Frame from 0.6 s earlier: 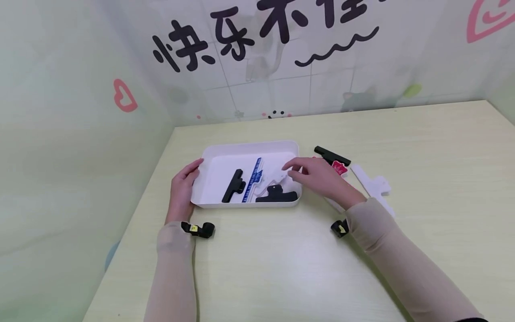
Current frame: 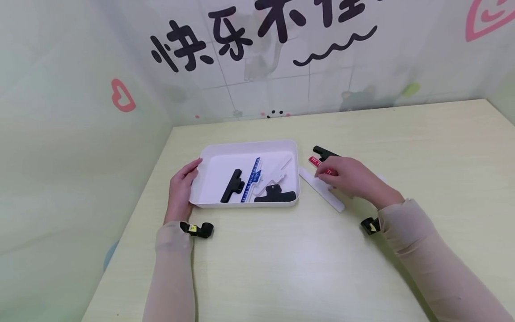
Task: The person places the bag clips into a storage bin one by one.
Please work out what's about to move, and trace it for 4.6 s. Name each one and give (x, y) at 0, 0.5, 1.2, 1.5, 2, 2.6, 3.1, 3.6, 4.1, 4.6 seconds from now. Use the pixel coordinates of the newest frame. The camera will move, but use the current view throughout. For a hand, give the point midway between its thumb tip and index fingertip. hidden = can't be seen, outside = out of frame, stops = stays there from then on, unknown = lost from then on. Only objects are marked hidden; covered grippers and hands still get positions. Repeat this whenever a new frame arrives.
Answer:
white bag clip: (323, 190) (323, 189) (319, 189) (320, 190) (312, 185) (301, 176) (291, 173) (279, 163) (271, 161) (271, 174)
right hand: (311, 178) (318, 183) (314, 185) (314, 187) (309, 184) (297, 176) (287, 172) (274, 163) (266, 162) (265, 173)

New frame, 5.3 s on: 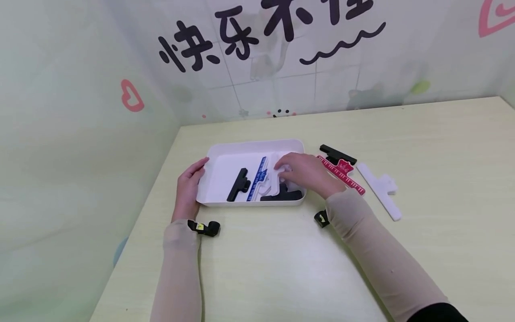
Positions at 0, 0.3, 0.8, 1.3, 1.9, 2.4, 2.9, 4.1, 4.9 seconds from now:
red patterned bag clip: (341, 173) (341, 173) (341, 173) (341, 173) (341, 173) (341, 173) (342, 174) (334, 179) (330, 173)
right hand: (270, 172) (269, 173) (273, 163) (293, 155) (315, 155) (333, 158) (335, 168) (329, 176) (326, 173)

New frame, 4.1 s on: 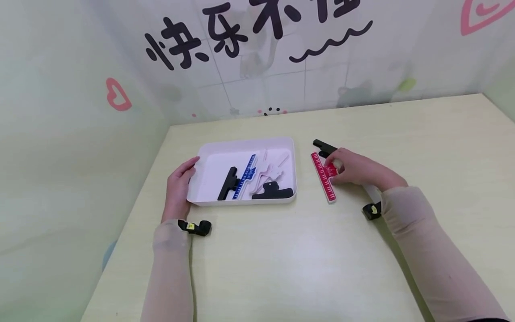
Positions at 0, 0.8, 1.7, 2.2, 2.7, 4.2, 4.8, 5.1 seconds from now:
red patterned bag clip: (324, 176) (320, 171) (304, 162) (278, 160) (249, 163) (236, 175) (232, 179) (231, 178)
right hand: (320, 173) (317, 170) (299, 163) (272, 163) (244, 166) (231, 173) (227, 174) (226, 174)

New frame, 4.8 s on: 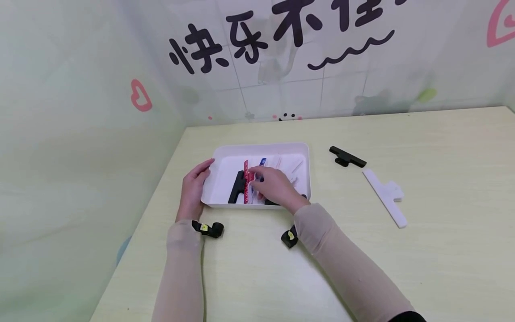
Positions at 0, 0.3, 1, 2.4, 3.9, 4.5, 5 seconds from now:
right hand: (242, 176) (241, 176) (239, 177) (257, 166) (351, 166) (373, 168) (375, 179)

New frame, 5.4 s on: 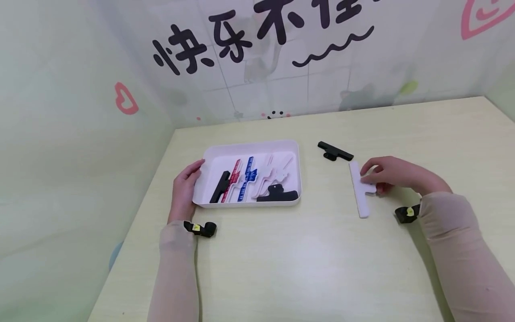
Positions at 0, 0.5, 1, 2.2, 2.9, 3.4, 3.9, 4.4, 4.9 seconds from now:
large white bag clip: (361, 189) (358, 191) (343, 177) (314, 160) (294, 166) (283, 168) (278, 171) (276, 172) (274, 173)
right hand: (354, 179) (353, 182) (343, 170) (315, 154) (296, 161) (284, 164) (279, 168) stops

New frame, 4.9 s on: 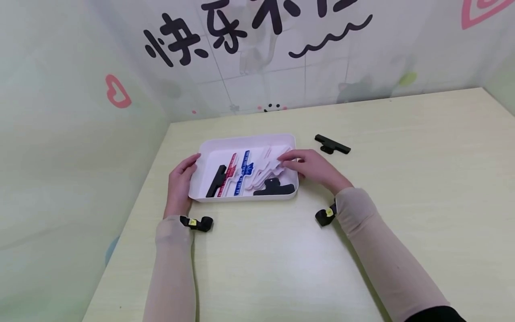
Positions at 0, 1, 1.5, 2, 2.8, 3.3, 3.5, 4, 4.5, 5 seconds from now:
right hand: (273, 162) (301, 144) (309, 140) (314, 140) (316, 138) (319, 138) (320, 138) (319, 138) (319, 136) (314, 139)

